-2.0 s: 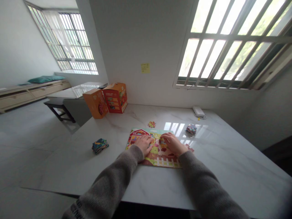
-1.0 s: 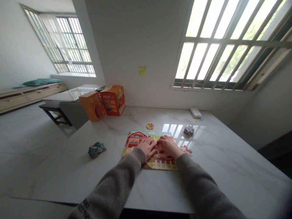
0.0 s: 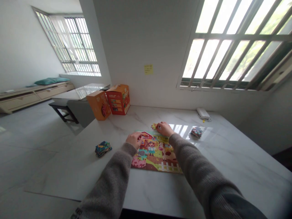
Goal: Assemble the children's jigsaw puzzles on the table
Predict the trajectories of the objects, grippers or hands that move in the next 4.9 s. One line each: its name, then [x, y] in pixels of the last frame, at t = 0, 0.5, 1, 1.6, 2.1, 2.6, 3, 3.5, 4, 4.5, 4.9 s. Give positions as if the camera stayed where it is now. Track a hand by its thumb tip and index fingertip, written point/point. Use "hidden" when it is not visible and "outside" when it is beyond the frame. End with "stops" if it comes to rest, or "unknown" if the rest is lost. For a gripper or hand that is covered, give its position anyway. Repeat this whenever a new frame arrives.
yellow-green puzzle piece: [154, 127] [153, 127] [155, 123] [153, 135] [153, 139] [158, 142] [156, 142] [154, 141] [154, 141] [153, 146] [140, 154]
left hand: [142, 138]/[144, 136] [142, 138]/[144, 137] [143, 138]/[145, 137] [146, 135]/[146, 133] [152, 140]/[151, 138] [153, 139]/[151, 138] [153, 139]/[154, 137] [152, 139]/[153, 138] [149, 138]/[148, 141] [144, 140]/[144, 144] [134, 151]/[136, 152]
right hand: [158, 129]/[157, 127] [154, 129]/[154, 129] [155, 126]/[154, 122] [153, 138]/[157, 141] [156, 141]/[156, 141] [160, 145]/[158, 141] [157, 150]/[157, 143] [159, 149]/[156, 146] [160, 149]/[157, 147] [156, 152]/[153, 148] [146, 156]/[143, 153]

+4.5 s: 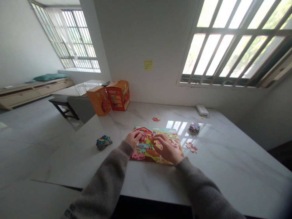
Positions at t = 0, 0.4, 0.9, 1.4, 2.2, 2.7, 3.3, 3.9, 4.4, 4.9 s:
yellow-green puzzle piece: [152, 140] [140, 147] [139, 149] hidden hidden hidden hidden hidden hidden hidden
red-orange puzzle piece: [156, 119] [156, 119] [156, 119] [156, 119] [155, 119] [155, 120] [157, 120] [151, 131] [155, 138] hidden
left hand: [143, 134]/[144, 138] [134, 144]/[136, 146] [134, 148]/[138, 148] [139, 154]/[142, 151] [134, 145]/[137, 145] [135, 146]/[138, 145] [135, 146]/[138, 146] [137, 151]/[140, 143] [143, 147]/[147, 140] [152, 145]/[155, 138]
right hand: [155, 146]/[152, 141] [145, 150]/[142, 146] [145, 151]/[140, 149] [146, 152]/[141, 151] [159, 123]/[156, 120] [157, 123]/[156, 122] [157, 120]/[156, 118] [150, 133]/[150, 131] [160, 137]/[155, 136] [159, 142]/[153, 139]

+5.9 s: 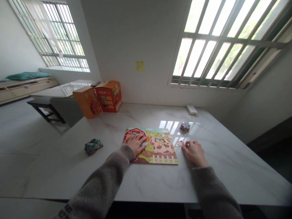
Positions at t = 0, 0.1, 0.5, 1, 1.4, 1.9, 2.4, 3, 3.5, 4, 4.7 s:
pink puzzle piece: [182, 144] [182, 145] [182, 144] [182, 143] [167, 140] [158, 142] [159, 145] hidden hidden hidden hidden
left hand: [145, 145]/[147, 138] [145, 146]/[147, 138] [145, 146]/[146, 138] [145, 145]/[146, 138] [144, 143]/[146, 138] [154, 145]/[156, 143] [154, 147]/[157, 143] [156, 148]/[159, 145] [127, 133]/[125, 131] [127, 138]/[126, 135] [121, 161]/[124, 156]
right hand: [183, 146]/[186, 145] [183, 145]/[186, 145] [182, 146]/[184, 139] [182, 142]/[182, 141] [167, 140]/[166, 139] [161, 139]/[158, 138] [164, 139]/[161, 138] [163, 144]/[161, 146] [164, 145]/[162, 146] [165, 147]/[161, 145] [173, 163]/[170, 154]

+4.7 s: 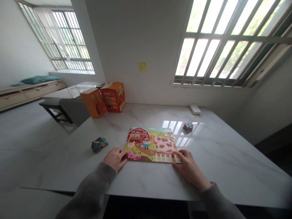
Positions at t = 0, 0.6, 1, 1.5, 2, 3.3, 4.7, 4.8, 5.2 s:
stack of dark blue puzzle pieces: [99, 144] [99, 144] [99, 144] [99, 144] [99, 144] [104, 146] [142, 138] stops
left hand: [125, 159]/[128, 154] [122, 159]/[125, 156] [122, 159]/[126, 158] [121, 159]/[125, 160] [124, 159]/[125, 159] [108, 149]/[106, 141] [143, 137]/[143, 132] [145, 138]/[143, 132] [145, 139]/[145, 130]
right hand: [176, 162]/[173, 153] [180, 163]/[176, 157] [180, 163]/[176, 161] [180, 163]/[175, 160] [181, 160]/[177, 156] [164, 156]/[159, 156] [144, 144]/[143, 131] [144, 144]/[144, 131] [146, 142]/[147, 131]

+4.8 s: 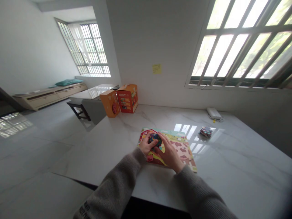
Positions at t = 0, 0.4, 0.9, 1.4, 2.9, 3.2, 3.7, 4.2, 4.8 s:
stack of dark blue puzzle pieces: [155, 141] [157, 140] [154, 139] [147, 134] [151, 139] [137, 133] [125, 130] [124, 129] [127, 130]
dark teal puzzle piece with orange marks: hidden hidden [162, 135] [165, 136] [163, 150] stops
left hand: [158, 140]/[156, 134] [159, 142]/[158, 133] [157, 139]/[155, 132] [150, 134]/[148, 131] [156, 143]/[153, 132] [140, 133]/[135, 125] [126, 129]/[124, 127] [125, 129]/[123, 125] [130, 132]/[129, 125]
right hand: [157, 147]/[157, 134] [159, 145]/[160, 134] [161, 142]/[163, 133] [166, 142]/[166, 135] [165, 142]/[166, 147] [167, 140]/[166, 138] [168, 140]/[168, 134] [169, 140]/[168, 134] [168, 141]/[169, 139]

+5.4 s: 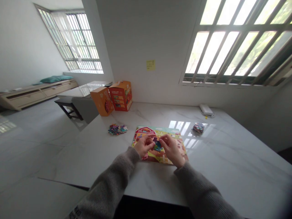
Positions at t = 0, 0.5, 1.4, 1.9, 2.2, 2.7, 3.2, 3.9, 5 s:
dark teal puzzle piece with orange marks: [158, 149] [158, 148] [159, 147] [162, 139] [162, 138] [163, 136] [180, 134] [172, 139] [167, 130]
navy and green puzzle piece: [157, 143] [155, 144] [148, 137] [149, 137] [149, 137] [149, 137] [151, 140] [152, 141] [152, 143]
left hand: [156, 144]/[157, 137] [153, 141]/[155, 138] [148, 141]/[146, 133] [148, 141]/[147, 133] [149, 142]/[148, 134] [149, 142]/[149, 133] [148, 143]/[149, 134] [150, 145]/[151, 137] [149, 146]/[151, 138]
right hand: [160, 140]/[161, 142] [158, 142]/[158, 136] [158, 149]/[160, 145] [161, 141]/[160, 136] [164, 137]/[163, 135] [166, 136]/[167, 133] [181, 134]/[180, 131] [174, 139]/[172, 136] [170, 129]/[168, 127]

